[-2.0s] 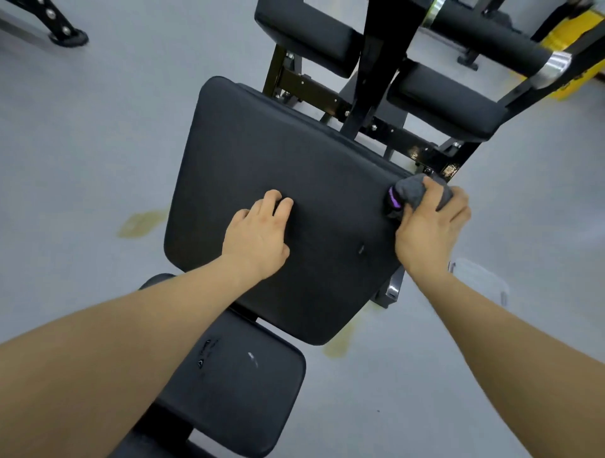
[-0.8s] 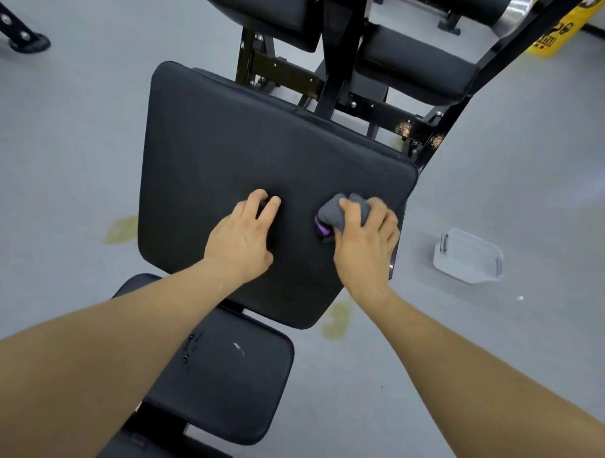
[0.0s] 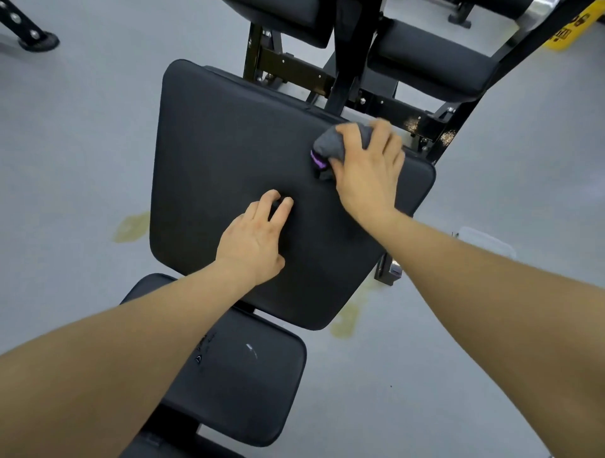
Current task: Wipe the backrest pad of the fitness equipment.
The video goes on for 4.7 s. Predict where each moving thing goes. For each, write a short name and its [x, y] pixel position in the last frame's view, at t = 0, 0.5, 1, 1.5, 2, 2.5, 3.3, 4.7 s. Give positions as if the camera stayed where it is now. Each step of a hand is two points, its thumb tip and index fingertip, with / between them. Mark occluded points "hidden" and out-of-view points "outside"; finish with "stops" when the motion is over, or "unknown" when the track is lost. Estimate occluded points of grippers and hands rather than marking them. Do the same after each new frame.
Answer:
grey cleaning cloth with purple trim: [335, 146] [378, 152] [374, 192] [339, 238] [314, 272] [308, 291] [294, 297] [198, 267]
left hand: [284, 248]/[289, 187] [286, 249]/[289, 187] [280, 253]/[286, 193] [262, 285]/[268, 230] [255, 292]/[267, 238] [240, 318]/[254, 265] [214, 333]/[220, 288] [194, 331]/[181, 290]
right hand: [337, 156]/[345, 128] [377, 163]/[389, 135] [377, 202]/[382, 176] [351, 252]/[346, 224] [325, 287]/[318, 261] [321, 305]/[315, 279] [316, 303]/[294, 283] [215, 269]/[204, 258]

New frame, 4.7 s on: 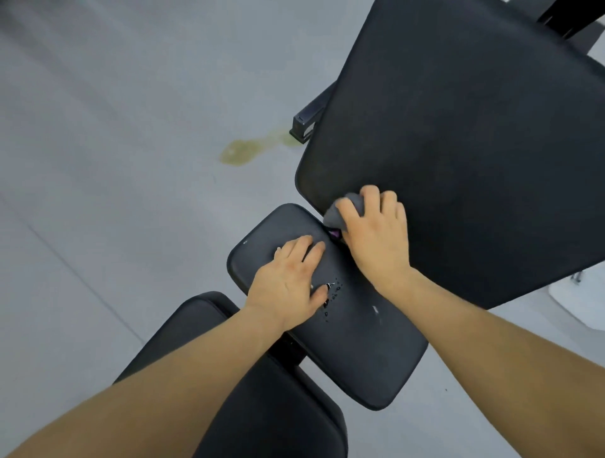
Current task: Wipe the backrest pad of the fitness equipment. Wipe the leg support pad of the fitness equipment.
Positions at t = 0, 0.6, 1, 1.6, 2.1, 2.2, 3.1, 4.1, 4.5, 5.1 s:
grey cleaning cloth with purple trim: [342, 212] [347, 229] [416, 294] [486, 287] [439, 306] [421, 297] [282, 219] [293, 236] [293, 250] [300, 264]
left hand: [332, 276]/[326, 230] [327, 279]/[323, 233] [363, 306]/[359, 266] [398, 332]/[388, 291] [394, 331]/[383, 293] [379, 331]/[367, 297] [288, 305]/[260, 272] stops
right hand: [357, 219]/[353, 204] [366, 233]/[358, 224] [442, 295]/[423, 288] [506, 304]/[497, 281] [467, 340]/[452, 315] [439, 322]/[429, 293] [286, 228]/[292, 207] [303, 240]/[307, 224] [302, 256]/[302, 235] [306, 270]/[308, 249]

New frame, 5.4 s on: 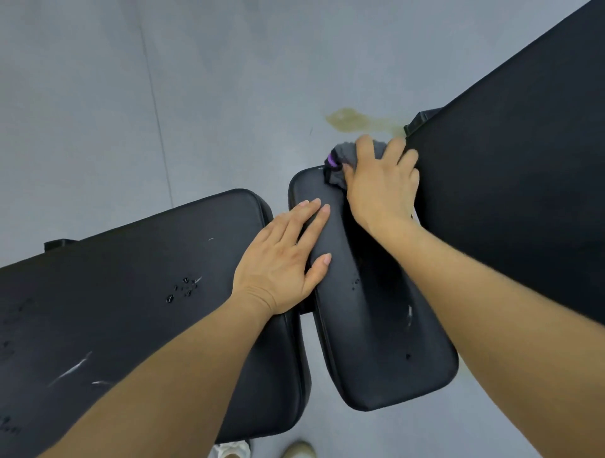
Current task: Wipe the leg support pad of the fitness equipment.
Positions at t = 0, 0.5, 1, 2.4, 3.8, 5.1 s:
grey cleaning cloth with purple trim: [349, 158] [339, 232] [324, 197] [294, 236] [338, 160] [308, 247]
left hand: [325, 248]/[318, 203] [266, 243]/[250, 200] [262, 242]/[248, 201] stops
right hand: [351, 164]/[368, 144] [341, 244]/[357, 222] [325, 205]/[337, 182] [295, 239]/[288, 212] [336, 164]/[357, 142] [310, 257]/[312, 230]

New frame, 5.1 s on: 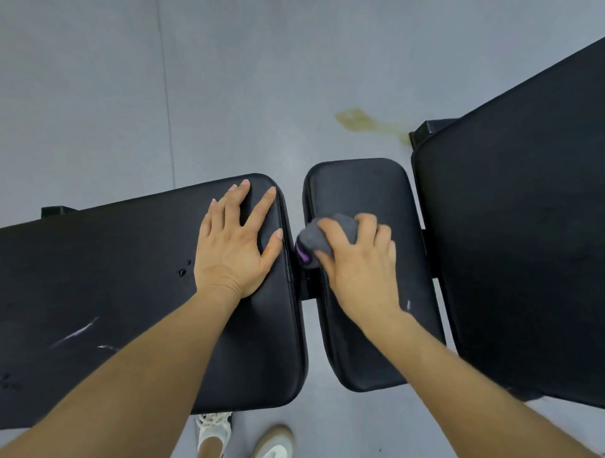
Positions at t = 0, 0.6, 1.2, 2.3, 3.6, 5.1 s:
grey cleaning cloth with purple trim: [320, 236] [320, 213] [367, 238] [385, 247] [414, 294] [431, 324]
left hand: [277, 227]/[266, 187] [276, 226]/[265, 187] [291, 262]/[270, 223] stops
right hand: [322, 245]/[326, 221] [321, 216]/[333, 191] [368, 242]/[386, 219] [390, 252]/[403, 235] [412, 307]/[432, 301] [426, 331]/[458, 333]

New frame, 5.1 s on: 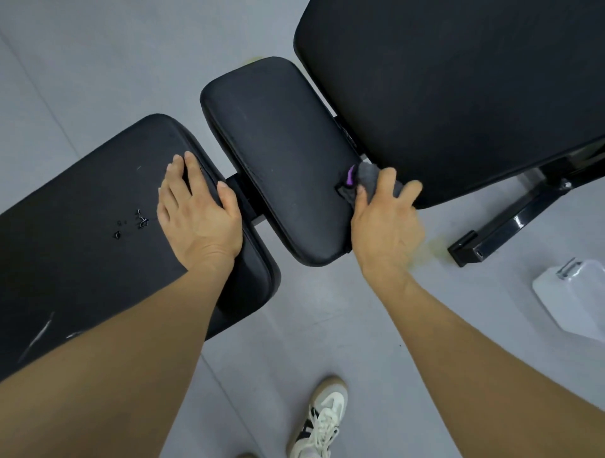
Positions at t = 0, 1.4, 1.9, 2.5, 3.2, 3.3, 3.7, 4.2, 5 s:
grey cleaning cloth with purple trim: [364, 182] [271, 177] [252, 180] [218, 131] [309, 265] [333, 279] [331, 232] [338, 229] [193, 237]
left hand: [216, 183]/[184, 155] [219, 188]/[184, 157] [215, 189]/[184, 159] [206, 186]/[184, 156] [243, 249]/[215, 220] [243, 249]/[215, 218] [241, 248]/[215, 216] [241, 247]/[213, 215] [106, 205]/[88, 173]
right hand: [362, 190]/[388, 179] [276, 182]/[283, 163] [259, 188]/[254, 166] [221, 134]/[216, 110] [318, 270]/[303, 248] [344, 281]/[331, 260] [334, 243]/[334, 221] [340, 238]/[347, 218] [200, 256]/[206, 225]

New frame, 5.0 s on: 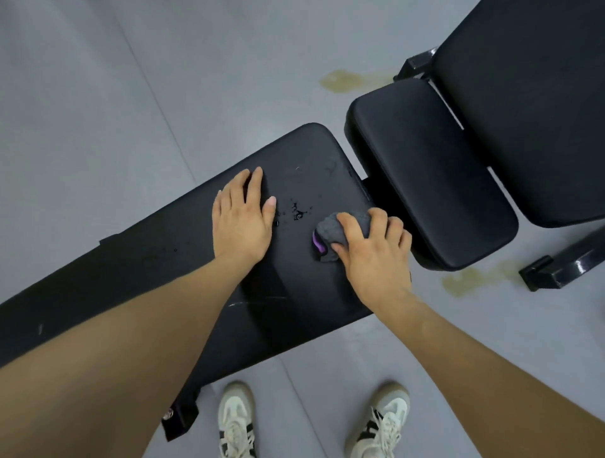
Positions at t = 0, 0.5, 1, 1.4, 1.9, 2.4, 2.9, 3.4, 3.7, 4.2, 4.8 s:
grey cleaning cloth with purple trim: [335, 232] [315, 178] [296, 133] [312, 194] [306, 211] [286, 154] [287, 133] [286, 141] [300, 203] [281, 137] [330, 215]
left hand: [269, 197]/[254, 169] [267, 199]/[253, 170] [265, 199]/[251, 171] [265, 199]/[250, 171] [264, 201]/[250, 171] [263, 202]/[252, 172] [263, 202]/[250, 172] [264, 202]/[252, 173] [263, 202]/[250, 172] [263, 201]/[251, 171] [325, 219]/[311, 190]
right hand: [339, 249]/[348, 222] [322, 191]/[327, 168] [297, 133]/[305, 111] [317, 198]/[321, 178] [311, 216]/[311, 195] [292, 164]/[296, 141] [289, 138]/[298, 117] [288, 145]/[298, 124] [305, 209]/[308, 189] [282, 141]/[291, 118] [344, 226]/[337, 183]

